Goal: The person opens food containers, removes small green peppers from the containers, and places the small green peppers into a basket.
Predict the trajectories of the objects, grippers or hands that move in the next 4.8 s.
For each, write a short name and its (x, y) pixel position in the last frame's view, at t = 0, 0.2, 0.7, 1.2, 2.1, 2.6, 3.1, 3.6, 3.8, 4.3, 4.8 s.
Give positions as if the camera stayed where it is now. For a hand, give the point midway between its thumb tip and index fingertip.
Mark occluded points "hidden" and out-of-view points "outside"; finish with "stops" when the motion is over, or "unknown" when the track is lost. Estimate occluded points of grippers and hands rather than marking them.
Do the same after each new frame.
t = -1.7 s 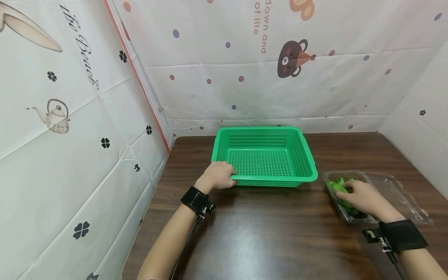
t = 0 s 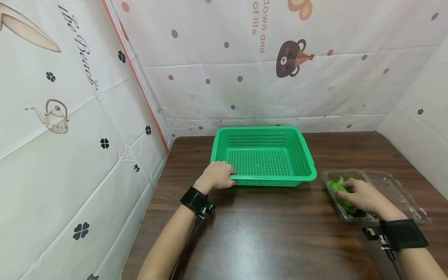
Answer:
small green pepper: (343, 191) (343, 191) (342, 191) (344, 189) (344, 183) (343, 178) (338, 170) (335, 166) (332, 165) (328, 163) (320, 161)
right hand: (342, 190) (342, 189) (341, 191) (343, 190) (346, 185) (345, 180) (341, 174) (338, 170) (336, 169) (331, 167) (323, 166)

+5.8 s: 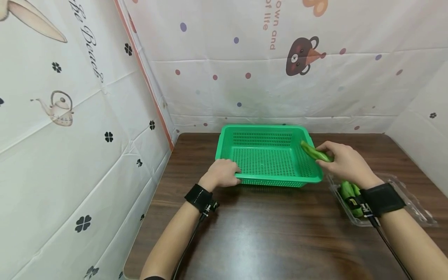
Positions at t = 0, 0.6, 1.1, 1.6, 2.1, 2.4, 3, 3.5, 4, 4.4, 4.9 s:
small green pepper: (316, 153) (309, 148) (302, 145) (299, 144) (294, 142) (291, 141) (288, 140) (282, 140) (281, 140) (279, 147) (278, 152)
right hand: (321, 158) (313, 154) (306, 150) (303, 148) (298, 147) (296, 146) (292, 144) (288, 144) (285, 144) (286, 149) (287, 153)

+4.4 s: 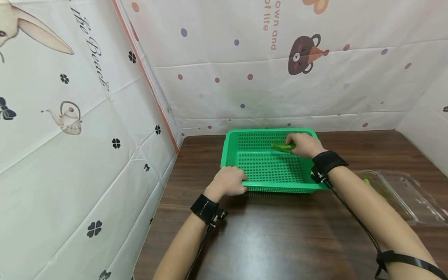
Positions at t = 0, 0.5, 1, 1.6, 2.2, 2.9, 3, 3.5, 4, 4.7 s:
small green pepper: (284, 147) (283, 152) (281, 154) stops
right hand: (291, 149) (292, 152) (290, 153) (290, 154) (289, 155) (287, 154) stops

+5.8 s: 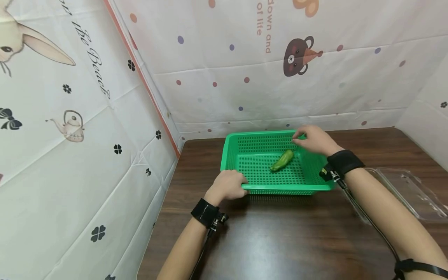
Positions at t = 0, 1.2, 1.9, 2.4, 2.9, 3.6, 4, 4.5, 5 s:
right hand: (296, 141) (351, 179) (361, 192) (362, 197) (359, 198) (358, 194) (359, 200) stops

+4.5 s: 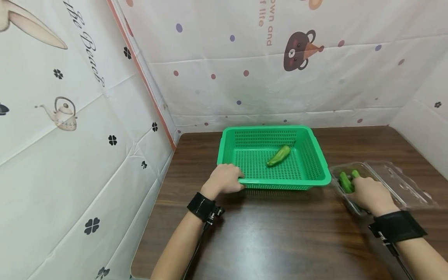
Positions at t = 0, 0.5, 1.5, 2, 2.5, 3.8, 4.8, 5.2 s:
small green pepper: (349, 186) (349, 186) (349, 186) (349, 185) (348, 185) (349, 183) (350, 178) (356, 170)
right hand: (356, 196) (355, 196) (355, 196) (355, 196) (354, 197) (353, 195) (353, 182) (357, 174)

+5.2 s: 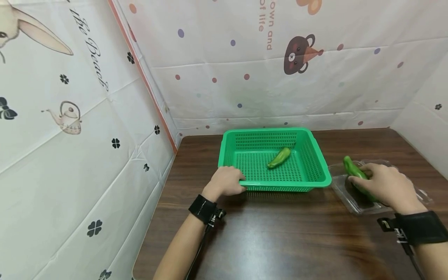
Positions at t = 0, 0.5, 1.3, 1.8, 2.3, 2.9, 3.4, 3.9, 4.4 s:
small green pepper: (356, 172) (347, 156) (301, 147) (287, 150) (278, 150) (277, 153) (277, 157) (278, 162) (279, 168)
right hand: (358, 176) (352, 161) (310, 149) (294, 152) (286, 150) (286, 152) (289, 156) (287, 159) (288, 166)

